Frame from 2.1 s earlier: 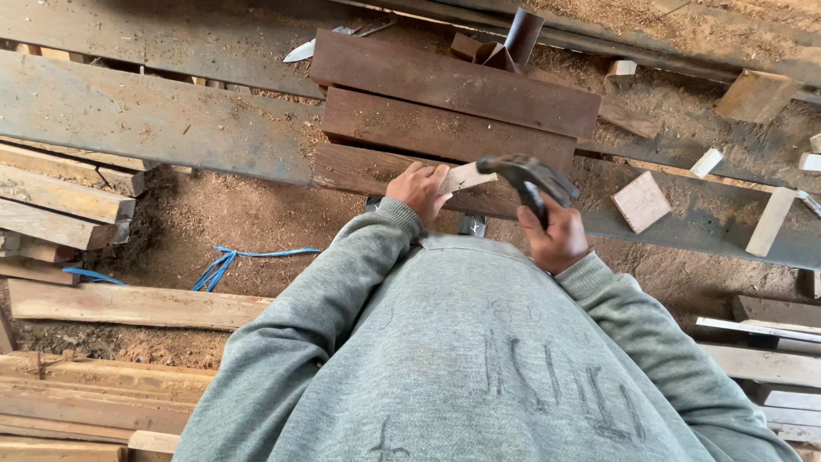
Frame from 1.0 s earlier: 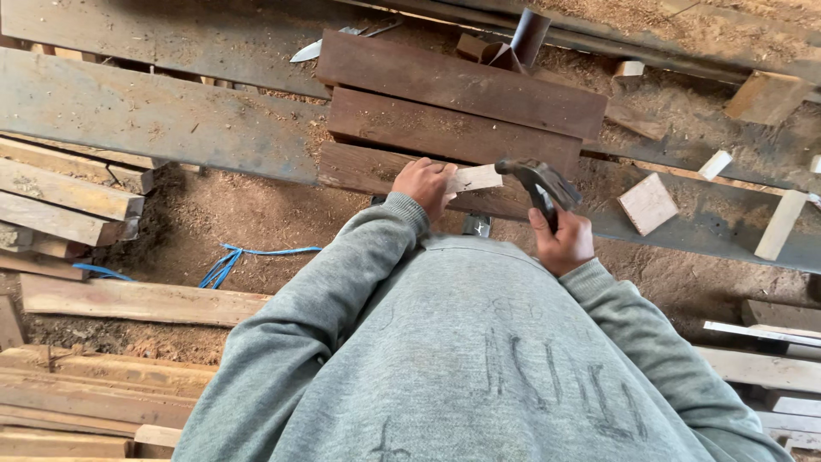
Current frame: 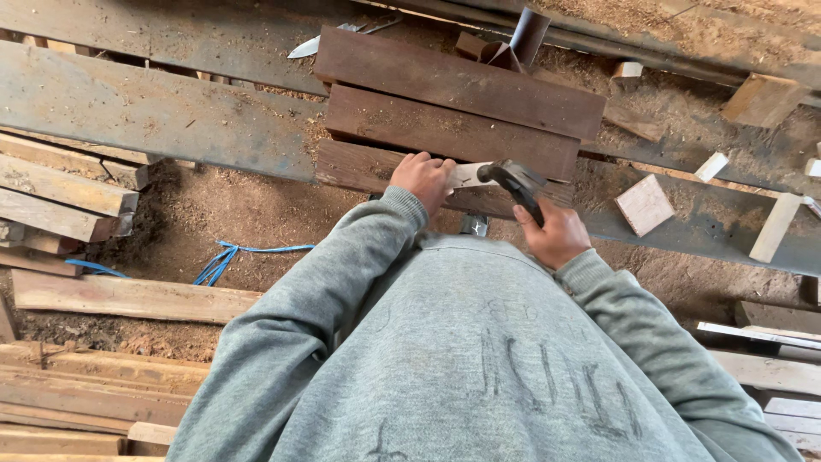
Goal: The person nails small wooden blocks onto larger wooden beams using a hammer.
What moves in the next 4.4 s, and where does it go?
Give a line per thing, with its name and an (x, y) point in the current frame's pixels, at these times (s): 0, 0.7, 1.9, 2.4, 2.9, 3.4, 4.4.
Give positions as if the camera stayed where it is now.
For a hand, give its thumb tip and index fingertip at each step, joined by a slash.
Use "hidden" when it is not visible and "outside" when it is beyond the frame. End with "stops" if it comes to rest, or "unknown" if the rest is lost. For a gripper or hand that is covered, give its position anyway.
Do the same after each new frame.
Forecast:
claw hammer with black handle: (520, 191) (518, 192) (510, 193) (534, 187) (538, 205) (551, 210) (555, 220)
pale rectangular wood piece with nail: (464, 176) (462, 178) (458, 174) (443, 155) (413, 157) (450, 160) (454, 143)
left hand: (444, 182)/(446, 164) (446, 187)/(449, 161) (439, 189)/(454, 156) (428, 173)/(429, 146) (405, 177)/(397, 155) (437, 171)/(435, 160) (429, 157)/(437, 129)
right hand: (520, 213)/(530, 221) (518, 214)/(528, 224) (508, 214)/(521, 223) (529, 206)/(534, 226) (534, 222)/(537, 244) (544, 224)/(541, 242) (546, 235)/(545, 254)

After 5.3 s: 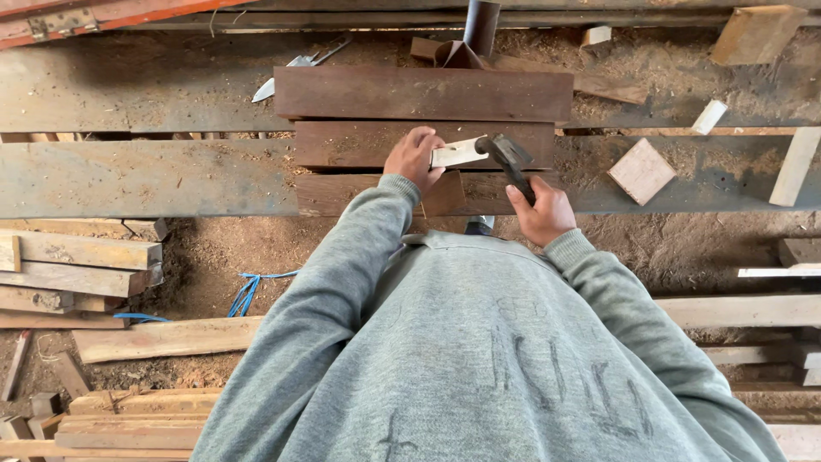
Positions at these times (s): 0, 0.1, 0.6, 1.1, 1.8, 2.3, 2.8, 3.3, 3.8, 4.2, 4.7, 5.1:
claw hammer with black handle: (513, 168) (523, 173) (554, 181) (568, 198) (562, 199) (558, 200) (518, 178) (526, 172) (514, 181) stops
pale rectangular wood piece with nail: (458, 153) (459, 146) (489, 151) (496, 158) (492, 157) (474, 158) (478, 157) (478, 161) stops
left hand: (440, 168)/(439, 144) (445, 171)/(442, 138) (469, 161)/(478, 149) (477, 166)/(481, 162) (436, 175)/(448, 152) (452, 171)/(458, 160) (458, 173)/(459, 161) (453, 174)/(455, 170) (450, 180)/(452, 177) (447, 180)/(453, 169) (448, 178)/(454, 169) (448, 173)/(454, 166)
right hand: (511, 189)/(525, 198) (516, 192)/(530, 204) (545, 202)/(549, 220) (560, 218)/(561, 236) (555, 219)/(556, 234) (550, 219)/(552, 236) (514, 200)/(525, 215) (518, 193)/(530, 206) (513, 202)/(527, 205) (516, 205)/(530, 206) (521, 209)/(527, 195) (517, 205)/(526, 196)

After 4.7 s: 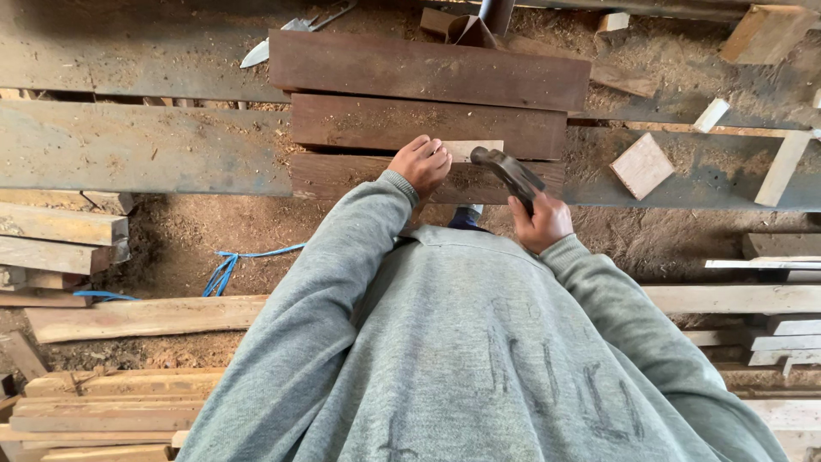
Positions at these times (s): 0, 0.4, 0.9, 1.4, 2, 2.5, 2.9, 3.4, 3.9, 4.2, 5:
claw hammer with black handle: (512, 176) (510, 172) (502, 170) (504, 168) (545, 180) (534, 166) (547, 195) (572, 210) (573, 205) (562, 199) (554, 212)
brown square wood block: (412, 194) (412, 194) (412, 194) (412, 194) (412, 194) (412, 194) (412, 194) (403, 194) (394, 193) (389, 192) (451, 158)
left hand: (440, 163)/(447, 155) (441, 158)/(447, 151) (439, 157)/(446, 153) (442, 159)/(444, 158) (410, 176)/(408, 179) (423, 171)/(418, 152) (441, 159)/(444, 136) (445, 160)/(420, 132) (421, 188)/(396, 129) (401, 220)/(372, 163) (446, 184)/(458, 126)
right hand: (513, 202)/(519, 187) (510, 198)/(519, 188) (504, 192)/(517, 189) (507, 193)/(519, 193) (533, 200)/(536, 184) (523, 188)/(531, 187) (541, 215)/(545, 226) (562, 225)/(560, 241) (563, 219)/(561, 241) (554, 216)/(550, 230) (545, 227)/(542, 248)

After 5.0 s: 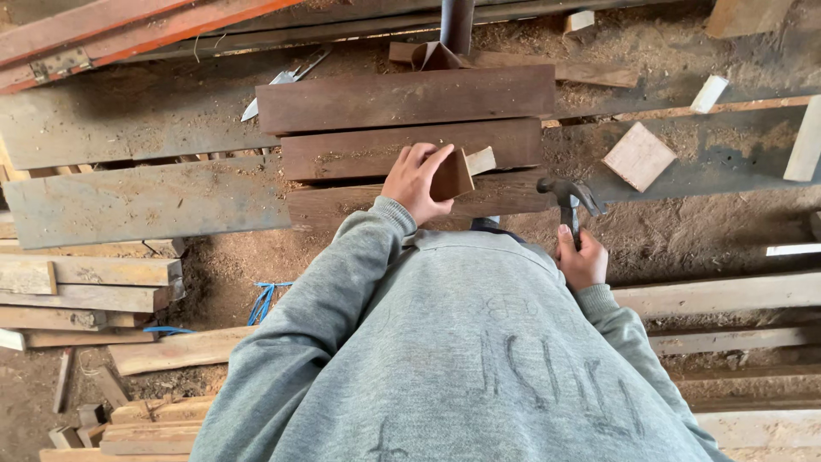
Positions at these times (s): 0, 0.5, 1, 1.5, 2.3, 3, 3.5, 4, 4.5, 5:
claw hammer with black handle: (570, 212) (578, 212) (578, 214) (572, 210) (575, 210) (553, 175) (495, 160) (487, 155) (484, 158) (486, 161)
brown square wood block: (450, 176) (427, 154) (411, 164) (409, 169) (444, 147) (451, 150) (438, 153) stops
left hand: (448, 201)/(450, 146) (405, 153)/(424, 150) (411, 171)/(405, 161) (407, 170)/(397, 166) (446, 161)/(432, 147) (449, 163)/(445, 144) (453, 158)/(447, 141) stops
right hand: (562, 228)/(563, 250) (569, 228)/(564, 243) (569, 231)/(568, 254) (565, 227)/(564, 247) (568, 226)/(567, 249) (549, 201)/(551, 220) (498, 186)/(518, 191) (488, 184)/(515, 189) (486, 183)/(511, 182) (490, 184)/(518, 180)

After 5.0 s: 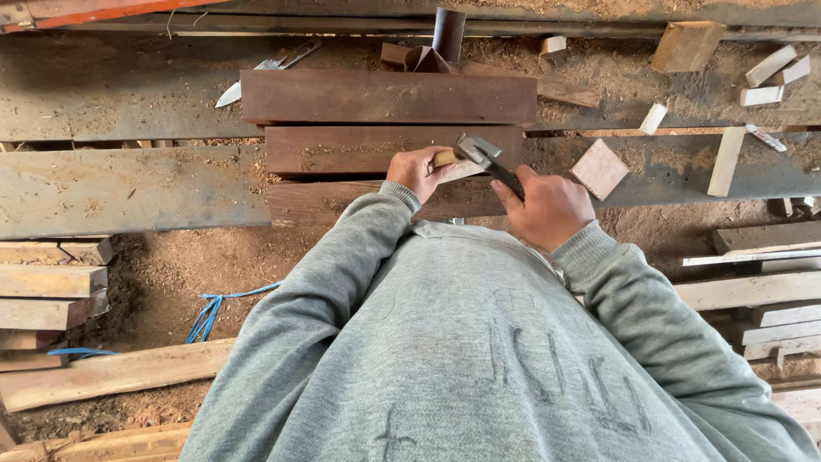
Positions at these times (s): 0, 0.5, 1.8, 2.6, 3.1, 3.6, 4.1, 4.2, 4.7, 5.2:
claw hammer with black handle: (493, 166) (494, 162) (498, 166) (494, 168) (501, 159) (502, 150) (496, 157) (501, 156) (500, 155) (501, 163)
right hand: (497, 186)/(520, 186) (495, 182)/(522, 184) (502, 190)/(521, 181) (500, 190)/(521, 183) (504, 184)/(522, 184) (503, 176)/(518, 169) (506, 180)/(532, 181) (505, 181)/(525, 178) (502, 181)/(516, 172) (511, 186)/(532, 185)

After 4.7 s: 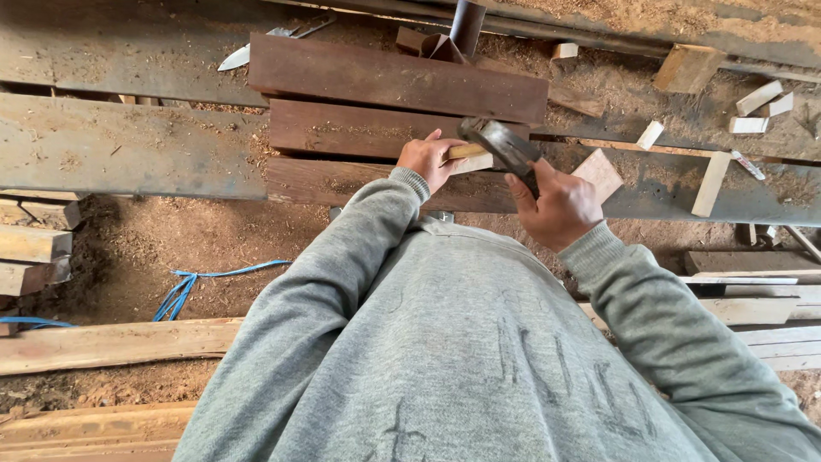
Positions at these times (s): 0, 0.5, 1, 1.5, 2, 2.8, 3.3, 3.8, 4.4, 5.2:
claw hammer with black handle: (509, 153) (505, 162) (513, 159) (522, 153) (507, 162) (554, 207) (553, 212) (537, 210) (535, 213) (530, 219)
pale rectangular wood piece with nail: (468, 163) (468, 163) (468, 163) (468, 163) (468, 163) (468, 163) (461, 174) (415, 133) (425, 136) (428, 172)
brown square wood block: (464, 150) (461, 153) (462, 153) (464, 150) (458, 152) (410, 135) (418, 118) stops
left hand: (461, 154)/(466, 144) (460, 154)/(466, 146) (461, 154)/(466, 142) (460, 155)/(467, 141) (453, 155)/(463, 140) (394, 144)/(374, 129) (419, 189)/(420, 180) (376, 145)/(377, 139) (384, 152)/(387, 143) (394, 189)/(394, 179)
right hand: (510, 178)/(521, 171) (513, 185)/(533, 188) (517, 186)/(536, 188) (525, 184)/(534, 163) (515, 185)/(535, 185) (546, 225)/(542, 244) (546, 231)/(539, 248) (532, 228)/(527, 242) (530, 231)/(523, 246) (526, 237)/(521, 254)

